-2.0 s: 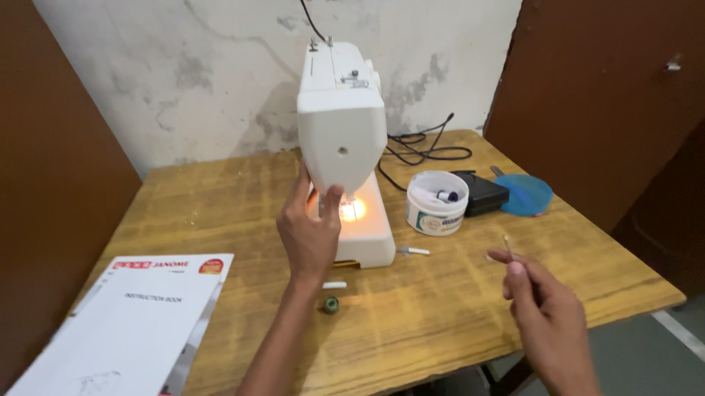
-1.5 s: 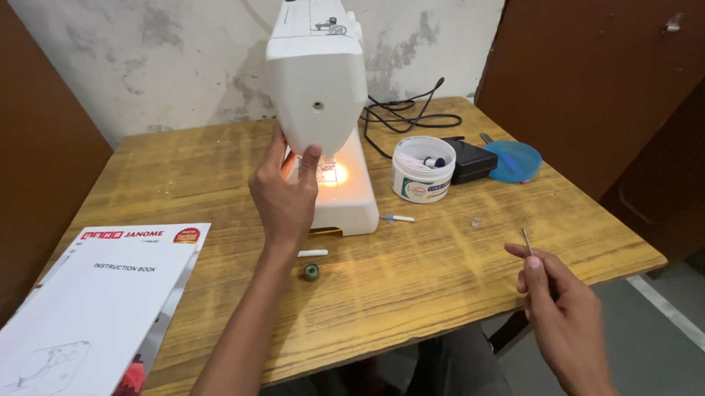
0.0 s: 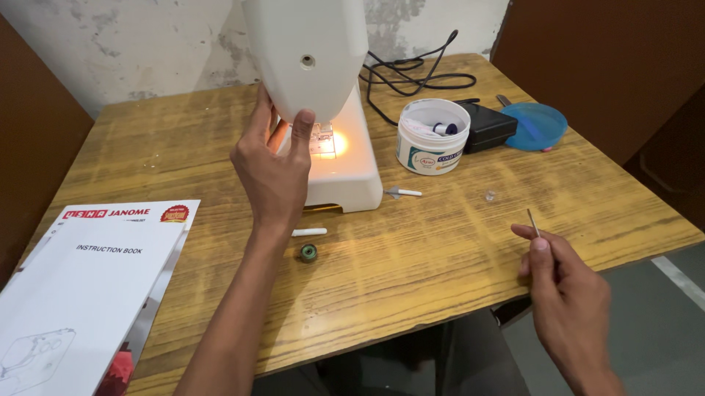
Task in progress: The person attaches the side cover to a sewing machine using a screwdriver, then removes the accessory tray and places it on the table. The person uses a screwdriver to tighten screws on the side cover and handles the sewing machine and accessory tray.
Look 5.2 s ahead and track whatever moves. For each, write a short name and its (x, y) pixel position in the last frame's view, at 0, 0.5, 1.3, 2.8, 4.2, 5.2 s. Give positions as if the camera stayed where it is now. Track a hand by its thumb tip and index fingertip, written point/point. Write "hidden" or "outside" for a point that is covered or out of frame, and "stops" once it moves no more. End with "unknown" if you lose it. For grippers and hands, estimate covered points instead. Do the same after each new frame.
red-handled screwdriver: (535, 229) (536, 234) (421, 200) (360, 89) (387, 21) (392, 28)
left hand: (315, 110)/(269, 75) (314, 111)/(268, 79) (314, 110)/(270, 78) (310, 105)/(266, 74) (274, 67)/(247, 31) (277, 56)/(245, 21)
right hand: (534, 242)/(519, 229) (536, 244)/(521, 231) (418, 216)/(416, 186) (371, 125)/(369, 86) (315, 57)/(356, 8) (324, 62)/(360, 11)

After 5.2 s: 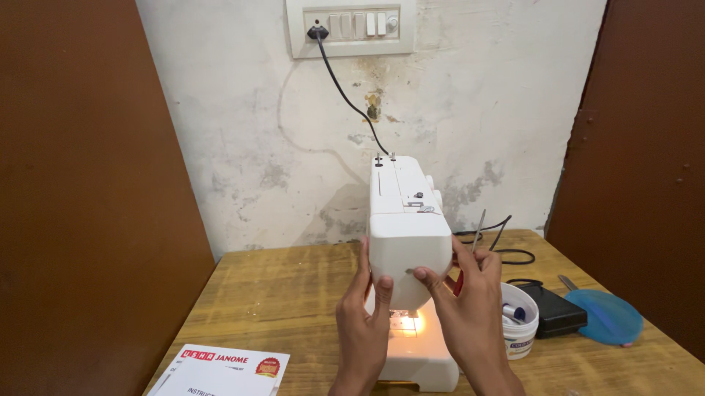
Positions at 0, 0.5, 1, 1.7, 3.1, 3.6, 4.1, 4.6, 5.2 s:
red-handled screwdriver: (471, 252) (474, 252) (477, 251) (473, 253) outside (580, 356) (447, 274) (445, 273) (442, 269)
left hand: (388, 272)/(363, 238) (393, 264)/(366, 228) (397, 261)/(368, 226) (398, 267)/(371, 246) (399, 269)/(371, 246) (405, 271)/(375, 247) (395, 268)/(371, 250) stops
right hand: (418, 271)/(445, 235) (419, 270)/(445, 236) (421, 270)/(447, 234) (420, 270)/(451, 234) outside (546, 365)/(549, 359) (417, 289)/(422, 280) (413, 281)/(426, 286) (409, 280)/(424, 281)

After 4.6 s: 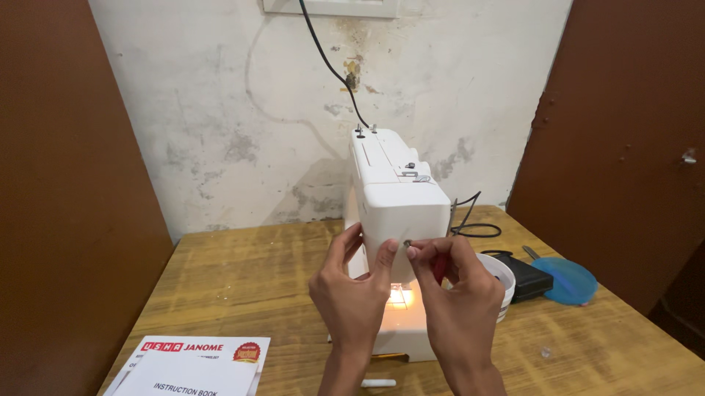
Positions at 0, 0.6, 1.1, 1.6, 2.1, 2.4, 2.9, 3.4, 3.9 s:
red-handled screwdriver: (446, 242) (443, 238) (443, 233) (449, 232) (454, 229) (460, 231) (460, 236) (453, 294) (422, 264)
right hand: (413, 251)/(426, 257) (410, 251)/(424, 252) (408, 252)/(429, 253) (417, 247)/(433, 246) (413, 245)/(435, 245) (412, 244)/(441, 243) (422, 250)/(441, 249) (448, 314)/(461, 273) (421, 289)/(421, 256)

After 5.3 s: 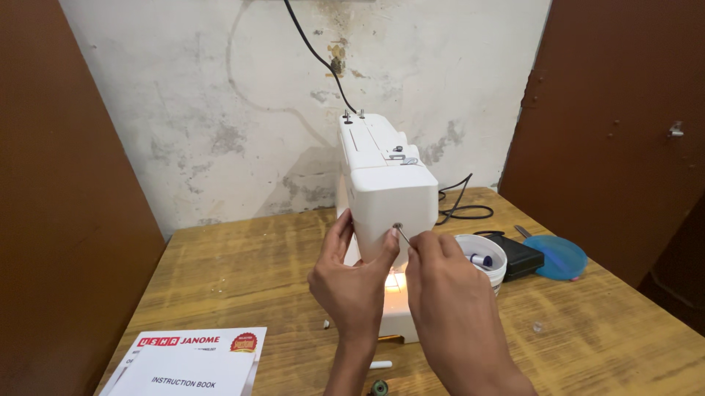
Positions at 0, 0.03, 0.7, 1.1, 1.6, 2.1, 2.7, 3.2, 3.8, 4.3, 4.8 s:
red-handled screwdriver: (408, 241) (407, 240) (411, 244) (419, 260) (424, 267) (415, 244) (409, 241) (419, 249) (405, 241) (417, 259) (423, 253)
right hand: (410, 255)/(420, 253) (410, 255)/(420, 253) (423, 246)/(401, 236) (428, 252)/(411, 256) (432, 288)/(426, 248) (425, 271)/(421, 246) (416, 263)/(420, 248) (409, 247)/(432, 244) (412, 257)/(415, 261) (428, 251)/(422, 271) (437, 275)/(435, 255)

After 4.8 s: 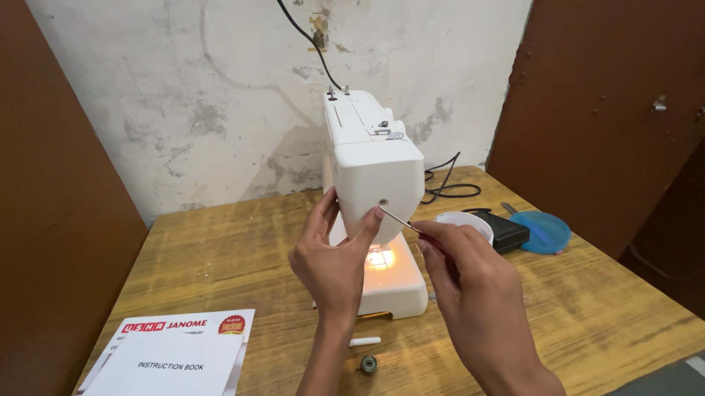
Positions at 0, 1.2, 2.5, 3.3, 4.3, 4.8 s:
right hand: (426, 249)/(424, 230) (408, 246)/(414, 222) (400, 249)/(426, 235) (408, 248)/(430, 235) (409, 234)/(429, 247) (402, 239)/(427, 235)

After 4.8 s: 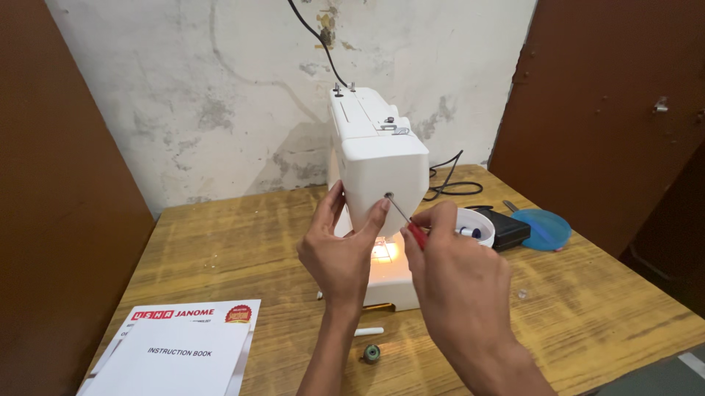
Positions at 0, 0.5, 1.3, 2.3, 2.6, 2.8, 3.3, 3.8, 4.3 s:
right hand: (405, 232)/(429, 229) (401, 235)/(423, 224) (409, 221)/(409, 235) (408, 234)/(424, 223) (408, 234)/(426, 223) (408, 232)/(427, 224) (406, 228)/(427, 224) (404, 223)/(422, 226) (423, 209)/(413, 224)

